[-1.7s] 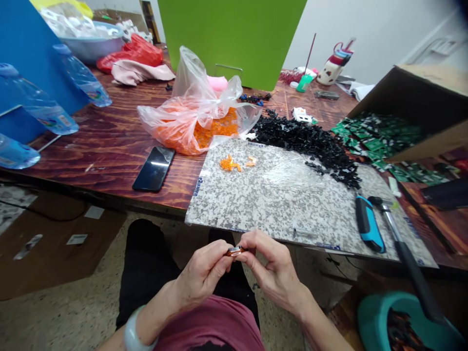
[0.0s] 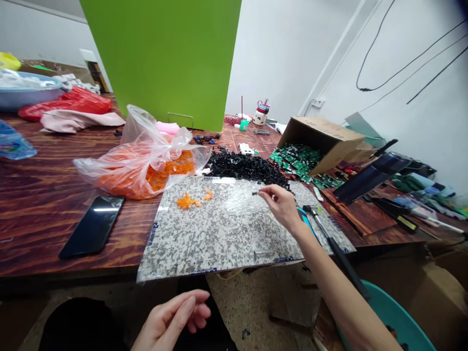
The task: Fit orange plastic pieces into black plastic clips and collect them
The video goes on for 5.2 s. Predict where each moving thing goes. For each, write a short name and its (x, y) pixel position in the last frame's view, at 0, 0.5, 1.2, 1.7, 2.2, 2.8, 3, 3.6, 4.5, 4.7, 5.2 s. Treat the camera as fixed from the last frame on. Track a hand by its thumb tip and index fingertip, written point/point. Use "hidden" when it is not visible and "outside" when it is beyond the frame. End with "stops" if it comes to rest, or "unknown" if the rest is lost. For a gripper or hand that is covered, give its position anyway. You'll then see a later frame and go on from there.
black plastic clip: (257, 193) (208, 262) (193, 268) (194, 267) (197, 271) (200, 273) (197, 272) (197, 279) (186, 309) (190, 304) (189, 308)
left hand: (198, 296)/(211, 297) (202, 261)/(212, 261) (183, 267)/(197, 265) (189, 270)/(206, 263) (191, 278)/(209, 280) (196, 280)/(205, 299) (193, 278)/(203, 293) (192, 284)/(201, 299) (188, 300)/(199, 310) (186, 298)/(197, 303) (185, 305)/(197, 310)
right hand: (261, 193)/(259, 195) (236, 248)/(234, 247) (246, 213)/(247, 217) (201, 286)/(197, 294) (201, 288)/(198, 295) (200, 290)/(201, 302) (197, 297)/(196, 295) (203, 287)/(200, 279) (196, 312)/(203, 296) (198, 313)/(204, 294) (194, 314)/(198, 309)

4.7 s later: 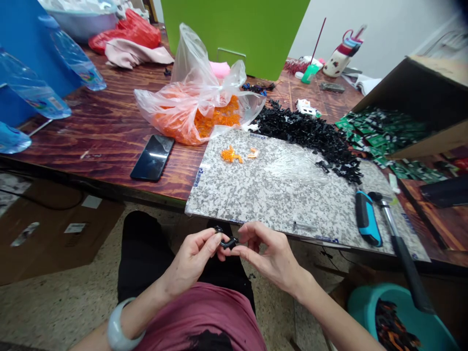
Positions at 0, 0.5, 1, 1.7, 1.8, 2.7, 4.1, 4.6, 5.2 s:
black plastic clip: (227, 241) (226, 243) (219, 244) (215, 233) (214, 232) (209, 227) (215, 219) (215, 220) (211, 229)
left hand: (224, 235)/(232, 242) (222, 240)/(231, 247) (218, 241)/(223, 255) (211, 231)/(220, 233) (209, 230)/(218, 230) (210, 229)/(219, 227) (212, 221)/(223, 223) (210, 221)/(218, 233) (212, 232)/(216, 246)
right hand: (234, 250)/(239, 237) (231, 249)/(233, 246) (224, 245)/(227, 251) (227, 232)/(220, 236) (226, 230)/(219, 236) (220, 236)/(214, 222) (217, 234)/(210, 238) (217, 234)/(215, 239) (220, 234)/(221, 237)

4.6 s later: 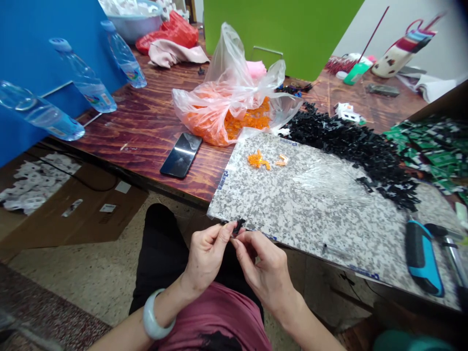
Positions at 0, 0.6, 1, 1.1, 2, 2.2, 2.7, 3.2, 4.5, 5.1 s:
black plastic clip: (238, 227) (232, 235) (233, 249) (230, 255) (227, 241) (222, 239) (227, 247) (240, 239) (237, 229) (244, 228)
orange plastic piece: (282, 161) (282, 161) (282, 161) (282, 161) (282, 161) (282, 161) (282, 161) (282, 161) (262, 226) (247, 237)
left hand: (233, 227)/(239, 241) (234, 240)/(236, 254) (236, 253)/(234, 275) (234, 258)/(232, 282) (223, 237)/(235, 244) (225, 244)/(235, 244) (224, 252)/(227, 269) (241, 244)/(242, 264) (232, 223)/(240, 241) (236, 230)/(244, 250)
right hand: (239, 243)/(237, 248) (241, 242)/(243, 246) (240, 254)/(248, 257) (236, 263)/(249, 258) (232, 254)/(233, 254) (228, 257)/(229, 255) (236, 251)/(230, 253) (252, 242)/(246, 251) (271, 231)/(258, 221) (257, 239)/(252, 228)

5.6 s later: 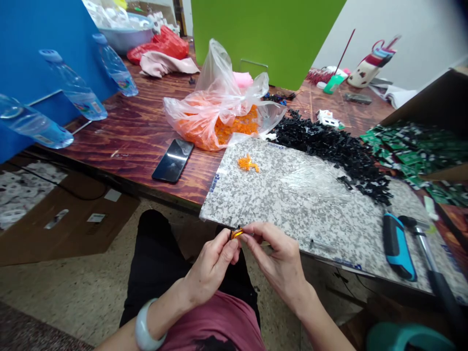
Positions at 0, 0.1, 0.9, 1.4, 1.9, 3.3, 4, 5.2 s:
black plastic clip: (234, 233) (234, 233) (238, 246) (235, 253) (239, 254) (227, 227) (226, 227) (234, 253)
orange plastic piece: (237, 235) (237, 235) (238, 249) (238, 254) (242, 254) (232, 228) (230, 228) (239, 255)
black-handled mallet: hidden hidden hidden hidden hidden (375, 226) (289, 250) (438, 250)
left hand: (236, 240)/(237, 257) (235, 241)/(235, 258) (234, 254)/(233, 272) (235, 262)/(238, 267) (237, 265)/(238, 271) (227, 230)/(226, 242) (226, 229)/(226, 244) (229, 259)/(240, 254)
right hand: (246, 237)/(242, 234) (246, 238)/(242, 234) (243, 250)/(240, 250) (245, 257)/(242, 255) (245, 258)/(240, 248) (367, 251)/(360, 237) (281, 259)/(266, 250) (429, 237)/(429, 240)

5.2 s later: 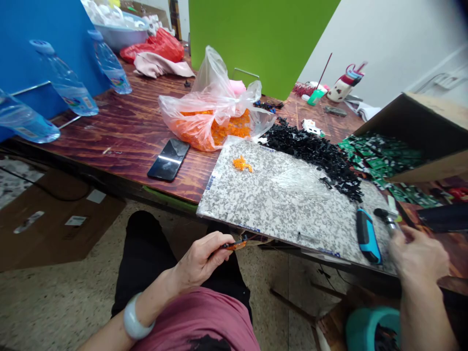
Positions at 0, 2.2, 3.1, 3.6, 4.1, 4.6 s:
black-handled mallet: (399, 239) (406, 249) stops
black plastic clip: hidden (336, 180) (334, 179) (267, 209) (253, 220) (237, 218)
right hand: (392, 228)/(392, 231) (338, 185)/(334, 186) (335, 183)/(330, 178) (273, 220)/(268, 223) (324, 214)/(324, 214) unknown

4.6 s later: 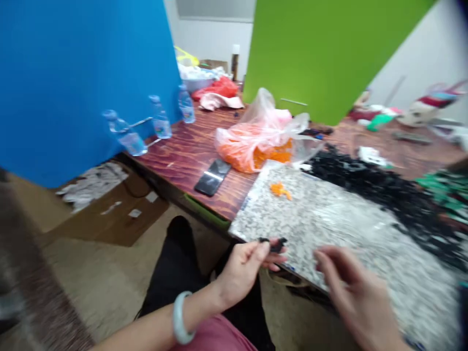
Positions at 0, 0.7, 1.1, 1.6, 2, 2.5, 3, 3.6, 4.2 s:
black plastic clip: (274, 245) (279, 245) (280, 249) (274, 248) (271, 253) (267, 261) stops
left hand: (275, 243)/(286, 247) (274, 249)/(286, 266) (277, 251)/(284, 269) (268, 248)/(274, 266) (268, 255)/(269, 274) (268, 267)/(265, 291) (265, 256)/(269, 269) (263, 253)/(268, 265) (267, 252)/(269, 268)

